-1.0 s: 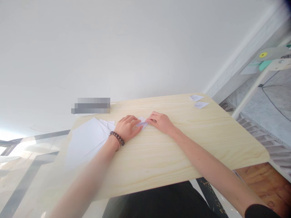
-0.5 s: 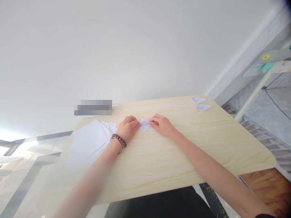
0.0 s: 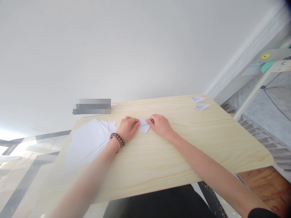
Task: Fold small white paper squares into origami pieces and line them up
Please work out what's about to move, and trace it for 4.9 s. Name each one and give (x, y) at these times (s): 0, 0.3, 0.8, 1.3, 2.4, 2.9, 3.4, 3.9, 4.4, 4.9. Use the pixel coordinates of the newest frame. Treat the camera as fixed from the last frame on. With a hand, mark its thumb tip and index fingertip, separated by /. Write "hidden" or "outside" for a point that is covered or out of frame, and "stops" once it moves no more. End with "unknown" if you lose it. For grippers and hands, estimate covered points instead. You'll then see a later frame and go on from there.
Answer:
right hand: (147, 120)/(151, 123) (149, 119)/(149, 121) (150, 119)/(149, 121) (150, 118)/(151, 120) (146, 122)/(149, 122) (146, 125)/(150, 130) (148, 122)/(152, 128) (147, 126)/(150, 130) stops

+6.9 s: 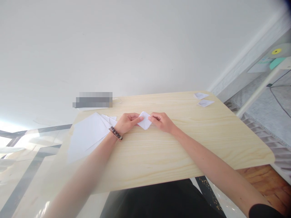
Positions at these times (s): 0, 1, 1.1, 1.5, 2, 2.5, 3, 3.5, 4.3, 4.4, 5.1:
left hand: (143, 119)/(145, 119) (142, 119)/(144, 119) (142, 119)/(144, 120) (144, 121)/(144, 121) (145, 121)/(144, 125) (143, 116)/(144, 121) (140, 115)/(144, 117) (143, 117)/(143, 117) (144, 117)/(145, 117) (144, 117)/(144, 119) (145, 121)/(145, 120)
right hand: (149, 119)/(155, 124) (150, 117)/(155, 123) (150, 117)/(155, 123) (149, 120)/(152, 124) (149, 121)/(153, 126) (148, 121)/(154, 126) (151, 117)/(156, 124) (150, 121)/(152, 126) (150, 117)/(156, 125) (150, 119)/(154, 126) (149, 121)/(149, 126)

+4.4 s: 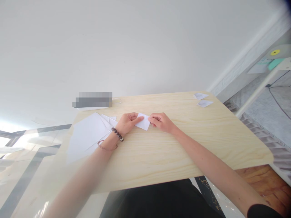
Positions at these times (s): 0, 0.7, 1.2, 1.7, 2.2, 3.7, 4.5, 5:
folded white origami paper: (143, 121) (142, 116) (142, 114) (145, 118) stops
right hand: (149, 119)/(154, 126) (149, 121)/(149, 126) (149, 117)/(150, 113) (151, 118)/(147, 119) (150, 118)/(149, 120) (151, 118)/(149, 118) (155, 121)/(150, 121) (151, 120)/(147, 120)

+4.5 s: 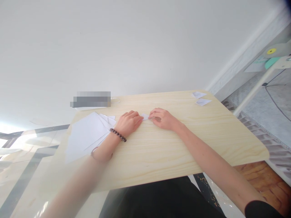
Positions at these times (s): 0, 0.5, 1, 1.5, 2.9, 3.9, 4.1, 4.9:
right hand: (153, 119)/(148, 120) (149, 119)/(146, 119) (147, 120)/(144, 119) (147, 119)/(144, 119) (147, 119)/(145, 119) (148, 119)/(146, 119) stops

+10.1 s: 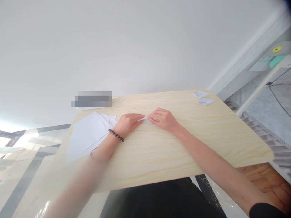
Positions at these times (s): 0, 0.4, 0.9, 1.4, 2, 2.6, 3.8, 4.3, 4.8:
left hand: (143, 122)/(145, 118) (142, 121)/(144, 119) (142, 121)/(145, 115) (142, 120)/(145, 116) (143, 115)/(145, 115) (145, 117)/(146, 114) stops
right hand: (151, 119)/(149, 120) (149, 120)/(149, 120) (152, 118)/(148, 117) (152, 116)/(152, 118) (147, 123)/(147, 119) (149, 120)/(148, 116) (148, 122)/(147, 119) (147, 121)/(146, 118) (149, 118)/(148, 119)

